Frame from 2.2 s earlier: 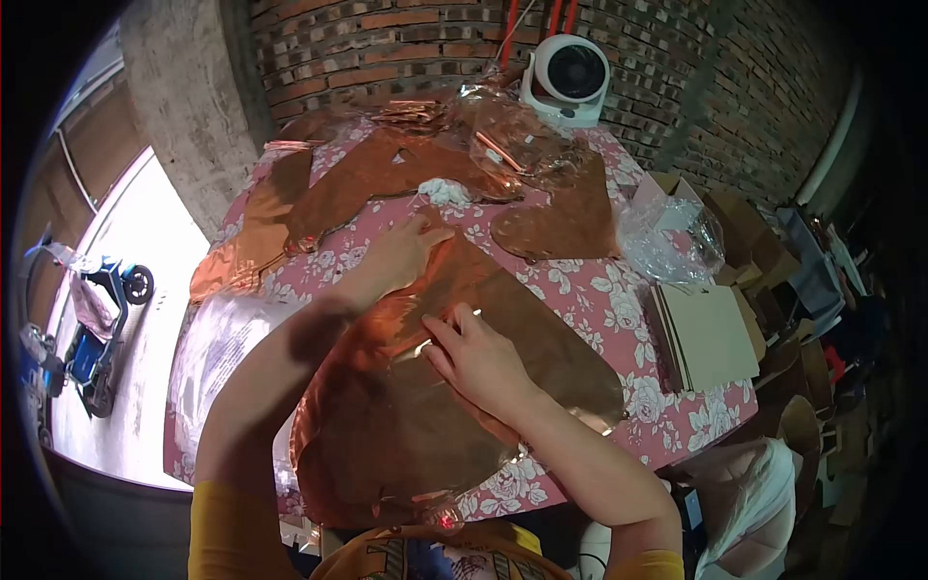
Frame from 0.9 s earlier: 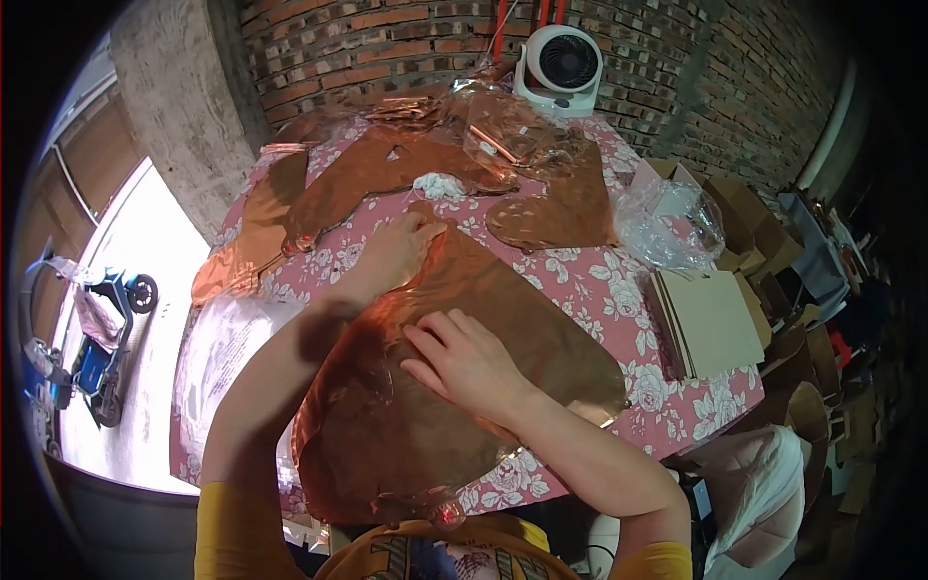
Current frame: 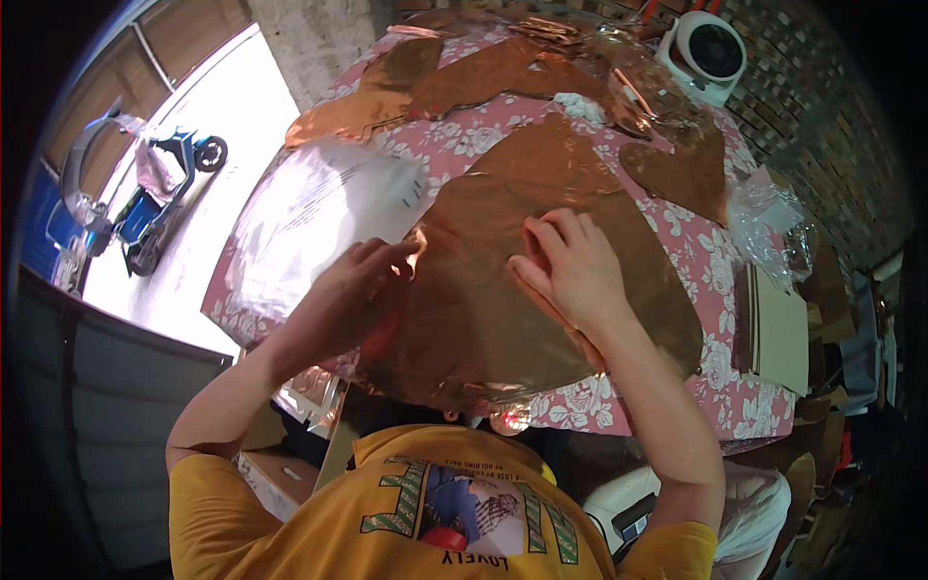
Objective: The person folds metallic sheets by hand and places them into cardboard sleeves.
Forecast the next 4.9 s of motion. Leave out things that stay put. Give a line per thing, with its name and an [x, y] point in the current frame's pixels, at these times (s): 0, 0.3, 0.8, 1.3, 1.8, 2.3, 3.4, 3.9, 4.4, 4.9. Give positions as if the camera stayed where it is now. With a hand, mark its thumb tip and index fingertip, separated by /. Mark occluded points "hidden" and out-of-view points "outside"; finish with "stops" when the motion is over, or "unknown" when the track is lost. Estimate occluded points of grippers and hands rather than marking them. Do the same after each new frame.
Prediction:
large copper foil balloon sheet: [515, 268] [521, 269] [536, 264] [549, 255] [546, 257] [542, 263] [542, 264] [526, 260] [515, 265] [528, 261]
left hand: [399, 286]/[417, 250] [412, 317]/[417, 276] [431, 316]/[405, 310] [535, 304]/[533, 296] [539, 340]/[538, 336] [493, 354]/[520, 310] [495, 369]/[527, 332] [498, 371]/[525, 329] [386, 253]/[387, 212] [412, 284]/[418, 216]
right hand: [519, 264]/[535, 228] [520, 263]/[536, 228] [520, 262]/[538, 235] [523, 261]/[539, 230] [520, 259]/[538, 232] [523, 259]/[538, 231] [556, 223]/[546, 215] [517, 263]/[528, 225] stops

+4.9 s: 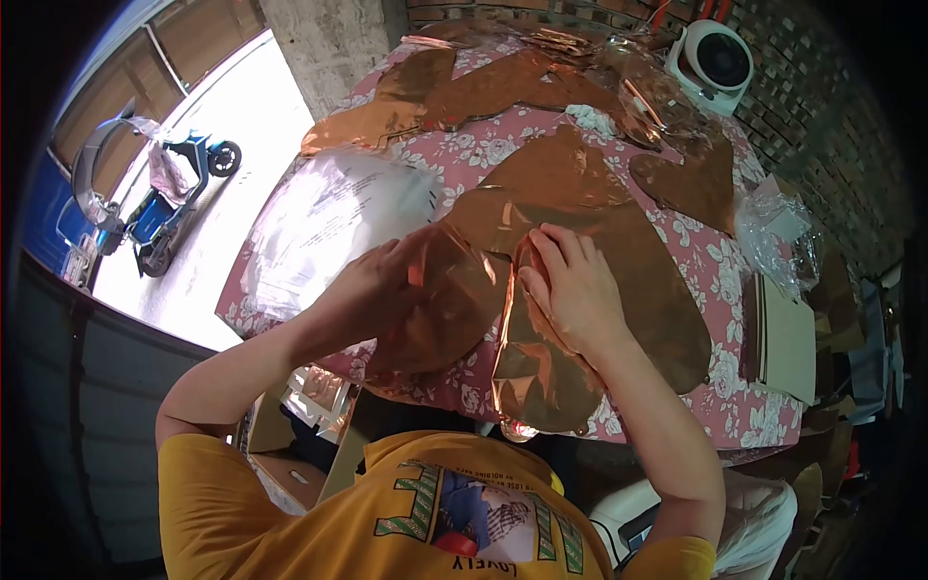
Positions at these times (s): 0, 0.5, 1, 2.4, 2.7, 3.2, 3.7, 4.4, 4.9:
large copper foil balloon sheet: [539, 271] [587, 267] [578, 265] [576, 272] [573, 274] [574, 273] [576, 271] [584, 278] [583, 275]
left hand: [426, 292]/[433, 226] [554, 284]/[580, 209] [506, 258]/[519, 218] [530, 274]/[539, 224] [530, 275]/[535, 226] unknown
right hand: [527, 273]/[541, 236] [533, 281]/[544, 242] [550, 298]/[547, 241] [541, 290]/[542, 252] [559, 267]/[561, 228] [530, 327]/[558, 267] [522, 343]/[553, 285] [628, 331]/[677, 291] [694, 336]/[728, 305]

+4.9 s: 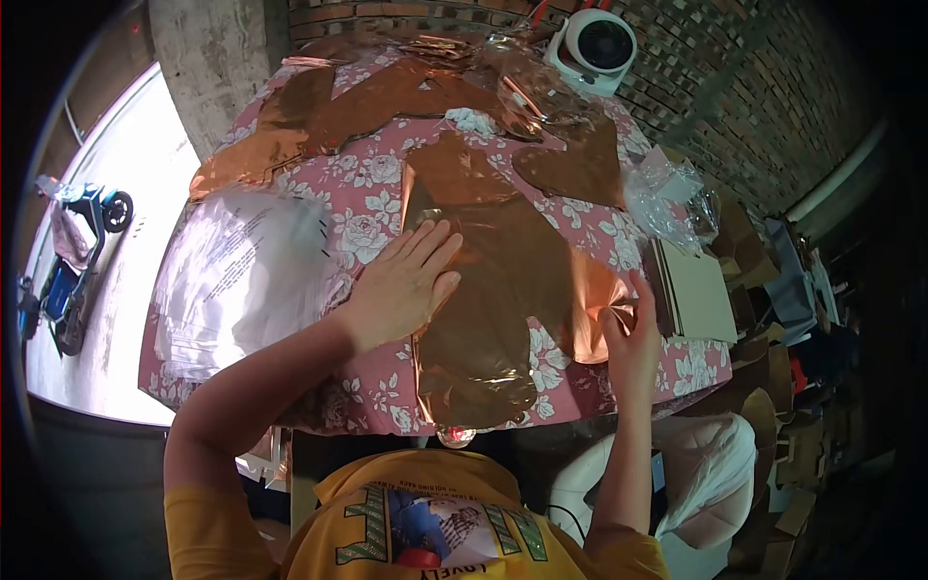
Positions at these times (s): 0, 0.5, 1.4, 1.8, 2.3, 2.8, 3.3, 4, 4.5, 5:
large copper foil balloon sheet: [481, 275] [464, 277] [463, 281] [466, 278] [465, 280] [462, 272] [464, 274] [461, 271] [460, 279] [460, 282]
left hand: [451, 278]/[452, 235] [450, 262]/[451, 220] [449, 276]/[457, 240] [450, 277]/[456, 239] [449, 276]/[457, 238] [450, 277]/[457, 239] [449, 277]/[457, 236] [449, 277]/[457, 238] [447, 278]/[455, 239] [441, 250]/[451, 219]
right hand: [602, 310]/[630, 274] [453, 355]/[443, 321] [465, 409]/[437, 373] [456, 406]/[445, 364] [466, 368]/[475, 297] [464, 276]/[471, 221] [457, 196]/[473, 160] [398, 199]/[398, 161] [466, 291]/[467, 229] [464, 299]/[469, 235]

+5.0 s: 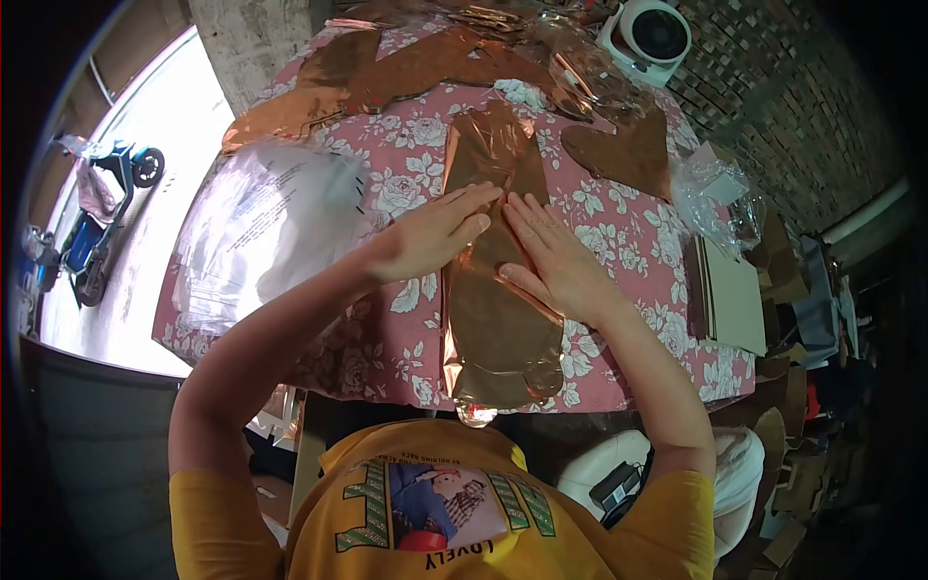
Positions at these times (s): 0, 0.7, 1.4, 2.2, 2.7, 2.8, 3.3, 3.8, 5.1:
large copper foil balloon sheet: [499, 254] [503, 252] [519, 246] [502, 270] [503, 257] [502, 256] [508, 276] [516, 286] [505, 193]
beige cardboard backing card: [732, 297] [732, 297] [730, 313] [503, 201] [500, 191] [499, 192] [505, 206] [512, 208] [569, 193]
left hand: [483, 218]/[495, 188] [471, 376]/[485, 313] [462, 384]/[484, 314] [470, 394]/[482, 314] [470, 414]/[485, 316] [470, 417]/[486, 314] [478, 418]/[495, 316] [470, 403]/[495, 312] [451, 208]/[456, 215]
right hand: [501, 272]/[512, 206] [500, 275]/[509, 205] [709, 377]/[722, 336] [476, 230]/[469, 203] [481, 214]/[467, 191] [481, 214]/[466, 191] [482, 227]/[469, 205] [480, 227]/[468, 206] [515, 181]/[476, 181]

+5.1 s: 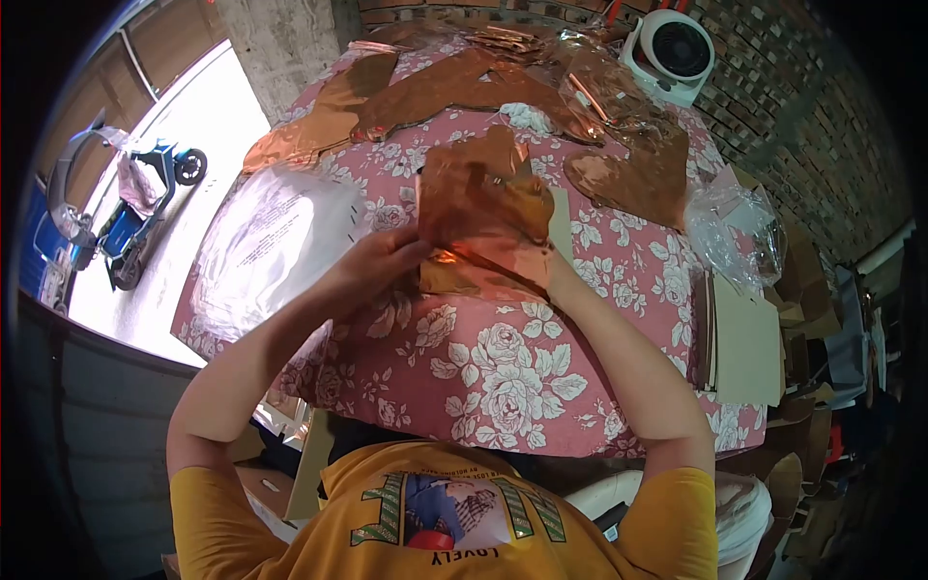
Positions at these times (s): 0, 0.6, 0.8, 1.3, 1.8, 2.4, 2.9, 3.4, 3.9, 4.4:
beige cardboard backing card: [557, 225] [556, 222] [481, 227] [481, 227] [481, 227] [481, 227] [481, 227] [481, 227] [497, 232] [610, 206]
left hand: [428, 240]/[437, 246] [443, 274]/[428, 262] [438, 268]/[415, 264] [427, 258]/[419, 230] [424, 256]/[425, 228] [421, 247]/[424, 227] [459, 330]/[452, 258] stops
right hand: [503, 212]/[465, 211] [492, 216]/[470, 205] [536, 180]/[508, 181] [573, 173]/[540, 162] [540, 190]/[522, 158] [495, 346]/[473, 274] unknown

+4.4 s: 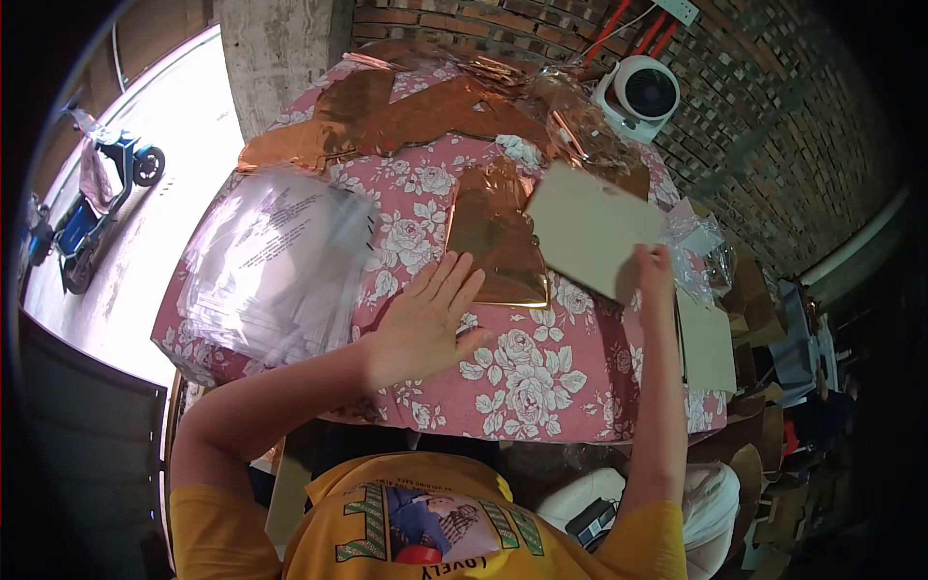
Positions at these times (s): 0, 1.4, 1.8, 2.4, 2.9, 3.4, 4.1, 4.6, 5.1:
beige cardboard backing card: [594, 232] [499, 268] stops
right hand: [639, 245]/[640, 253] [476, 258]/[479, 232] stops

